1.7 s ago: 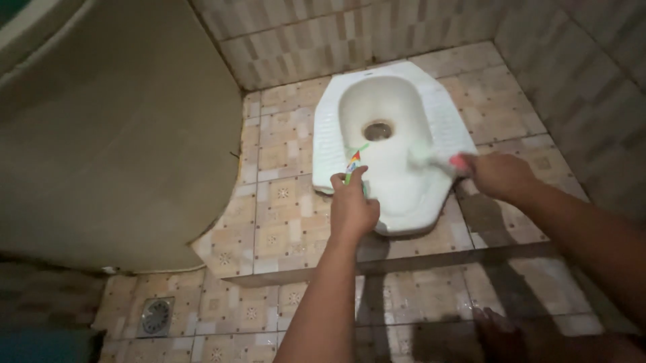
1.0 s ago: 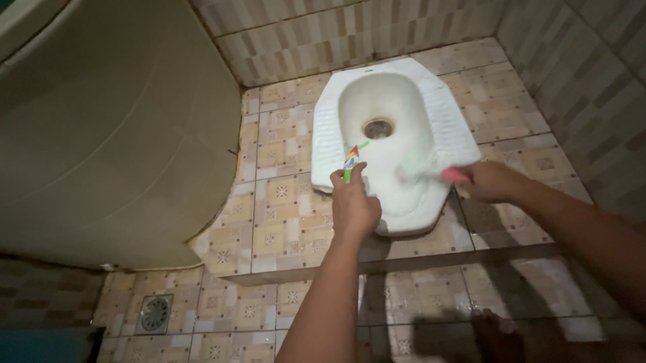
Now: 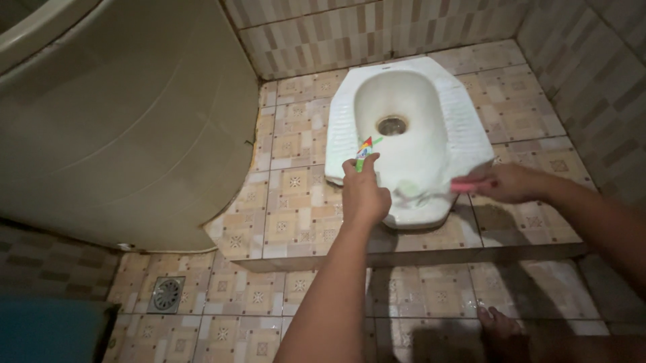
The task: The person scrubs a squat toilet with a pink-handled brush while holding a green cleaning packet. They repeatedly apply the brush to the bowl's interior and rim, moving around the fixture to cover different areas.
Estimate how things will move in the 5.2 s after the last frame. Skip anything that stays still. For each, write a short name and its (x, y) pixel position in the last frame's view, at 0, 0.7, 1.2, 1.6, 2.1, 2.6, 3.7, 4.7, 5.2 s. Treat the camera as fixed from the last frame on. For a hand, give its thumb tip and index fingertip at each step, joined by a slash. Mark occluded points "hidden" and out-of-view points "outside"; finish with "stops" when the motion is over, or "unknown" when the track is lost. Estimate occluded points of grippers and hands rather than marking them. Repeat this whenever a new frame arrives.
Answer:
pink-handled toilet brush: (442, 188) (458, 156) (443, 178) (456, 159) (449, 163) (431, 184) (431, 186) (430, 174) (418, 181)
green cleaner packet: (364, 155) (365, 156) (367, 158) (367, 158) (365, 154) (364, 146) (371, 170) (382, 167) (379, 170)
left hand: (379, 193)/(375, 156) (383, 194)/(378, 157) (379, 195)/(379, 157) (380, 195)/(378, 158) (381, 190)/(377, 155) (370, 174)/(369, 141) (375, 187)/(370, 159) (378, 185)/(383, 162) (378, 184)/(379, 159)
right hand: (466, 184)/(456, 174) (481, 167)/(473, 157) (461, 178)/(460, 172) (476, 171)/(474, 158) (466, 171)/(464, 163) (448, 177)/(450, 178) (449, 185)/(446, 177) (444, 175)/(445, 168) (435, 180)/(436, 176)

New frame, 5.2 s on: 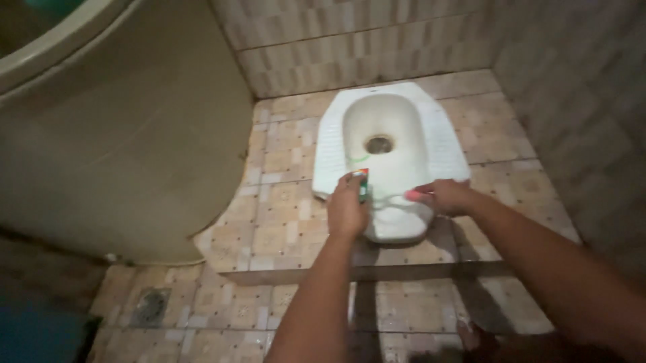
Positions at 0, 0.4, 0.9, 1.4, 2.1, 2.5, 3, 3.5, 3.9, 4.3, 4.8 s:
pink-handled toilet brush: (401, 197) (416, 190) (405, 204) (426, 184) (415, 194) (397, 203) (420, 187) (399, 202) (421, 193) (418, 202) (434, 188)
green cleaner packet: (362, 186) (366, 187) (351, 192) (349, 195) (350, 196) (352, 199) (357, 199) (360, 196) (364, 197) (359, 196) (355, 195)
left hand: (362, 199)/(363, 176) (364, 205)/(367, 179) (352, 207)/(351, 183) (350, 209)/(349, 186) (350, 209)/(348, 186) (353, 212)/(351, 189) (357, 213)/(357, 189) (362, 212)/(359, 188) (365, 211)/(362, 185) (354, 214)/(355, 185) (354, 214)/(355, 185)
right hand: (416, 197)/(418, 192) (426, 191)/(428, 188) (421, 203)/(421, 196) (430, 199)/(431, 195) (420, 203)/(420, 195) (413, 200)/(416, 196) (418, 191)/(424, 191) (416, 203)/(419, 198) (419, 198)/(422, 196) (425, 201)/(430, 199) (436, 191)/(444, 191)

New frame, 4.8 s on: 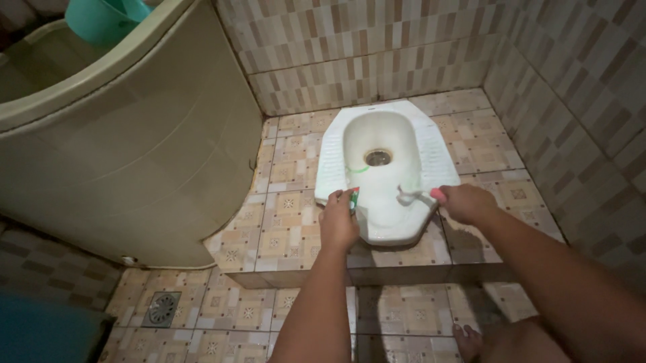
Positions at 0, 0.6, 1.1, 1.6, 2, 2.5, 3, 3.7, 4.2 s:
pink-handled toilet brush: (427, 195) (424, 196) (415, 209) (408, 212) (418, 210) (412, 210) (432, 192) (418, 212) (434, 197)
right hand: (428, 197)/(437, 198) (425, 200)/(435, 206) (431, 212)/(437, 211) (435, 213)/(427, 205) (432, 215)/(423, 206) (432, 205)/(430, 203) (434, 199)/(434, 196) (433, 207)/(437, 206) (435, 198)/(443, 200)

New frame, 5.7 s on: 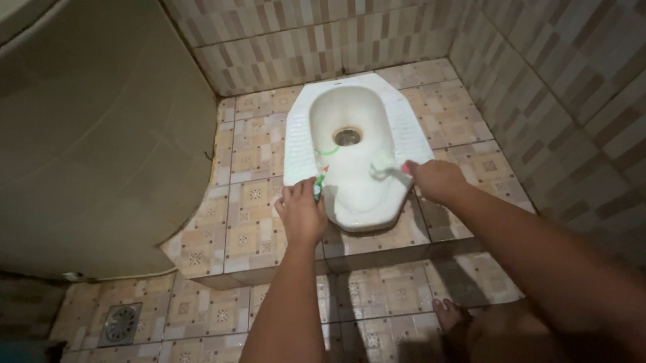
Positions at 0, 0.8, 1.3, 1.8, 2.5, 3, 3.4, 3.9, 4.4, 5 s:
pink-handled toilet brush: (398, 168) (386, 195) (403, 178) (401, 180) (407, 164) (386, 195) (401, 175) (374, 191) (399, 166) (370, 162)
green cleaner packet: (319, 184) (325, 176) (314, 182) (316, 184) (323, 182) (330, 173) (326, 173) (313, 173) (308, 177) (303, 171)
left hand: (323, 198)/(316, 177) (327, 190)/(319, 170) (319, 190)/(310, 173) (320, 192)/(312, 175) (327, 194)/(319, 176) (333, 182)/(325, 166) (331, 181)/(322, 166) (316, 183)/(307, 168) (302, 185)/(295, 176) (299, 182)/(293, 176)
right hand: (412, 181)/(409, 174) (403, 190)/(403, 185) (411, 183)/(410, 178) (409, 180)/(414, 178) (422, 185)/(418, 174) (406, 192)/(419, 193) (408, 179)/(415, 180) (390, 186)/(398, 186) (401, 190)/(405, 181) (368, 166)/(377, 173)

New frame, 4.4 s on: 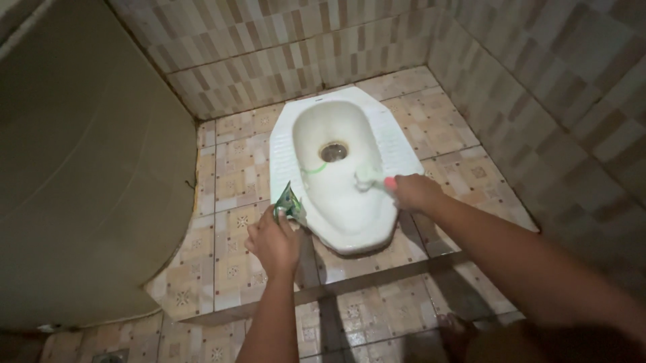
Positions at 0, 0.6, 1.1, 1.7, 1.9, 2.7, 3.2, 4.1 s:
pink-handled toilet brush: (381, 183) (352, 180) (343, 175) (311, 168) (320, 174) (338, 200) (365, 193) (359, 196)
green cleaner packet: (290, 205) (284, 198) (285, 194) (282, 229) (284, 225) (251, 199) (227, 209) (213, 168)
left hand: (284, 214)/(276, 205) (280, 211)/(274, 204) (280, 205)/(274, 197) (260, 215)/(261, 208) (248, 218)/(252, 213) (231, 209)/(236, 205) (213, 220)/(227, 211) (210, 178)/(205, 170)
right hand: (386, 207)/(388, 197) (351, 185)/(360, 190) (337, 173)/(344, 180) (324, 181)/(326, 178) (333, 184)/(329, 175) (349, 200)/(354, 198) (370, 200)/(368, 195) (364, 206)/(369, 204)

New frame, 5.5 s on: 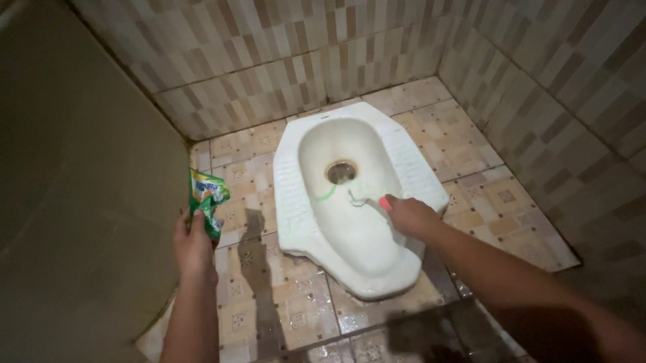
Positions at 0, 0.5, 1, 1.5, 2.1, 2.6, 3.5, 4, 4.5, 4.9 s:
pink-handled toilet brush: (376, 201) (365, 199) (342, 192) (350, 196) (347, 194) (366, 200) (357, 188) (361, 190) (365, 195) (382, 200)
green cleaner packet: (207, 202) (213, 206) (216, 200) (217, 207) (202, 200) (180, 209) (212, 202) (223, 206) (241, 190) (225, 192)
left hand: (199, 211)/(198, 206) (202, 216)/(202, 210) (205, 212)/(204, 207) (205, 218)/(205, 213) (190, 214)/(191, 211) (174, 219)/(168, 215) (208, 214)/(203, 207) (218, 216)/(213, 208) (239, 201)/(231, 192) (223, 203)/(214, 195)
right hand: (379, 209)/(378, 199) (366, 198)/(368, 193) (357, 201)/(359, 196) (367, 199)/(366, 198) (366, 204)/(367, 199) (374, 207)/(376, 201) (367, 197)/(364, 192) (367, 204)/(367, 191) (384, 206)/(381, 197) (391, 210)/(384, 197)

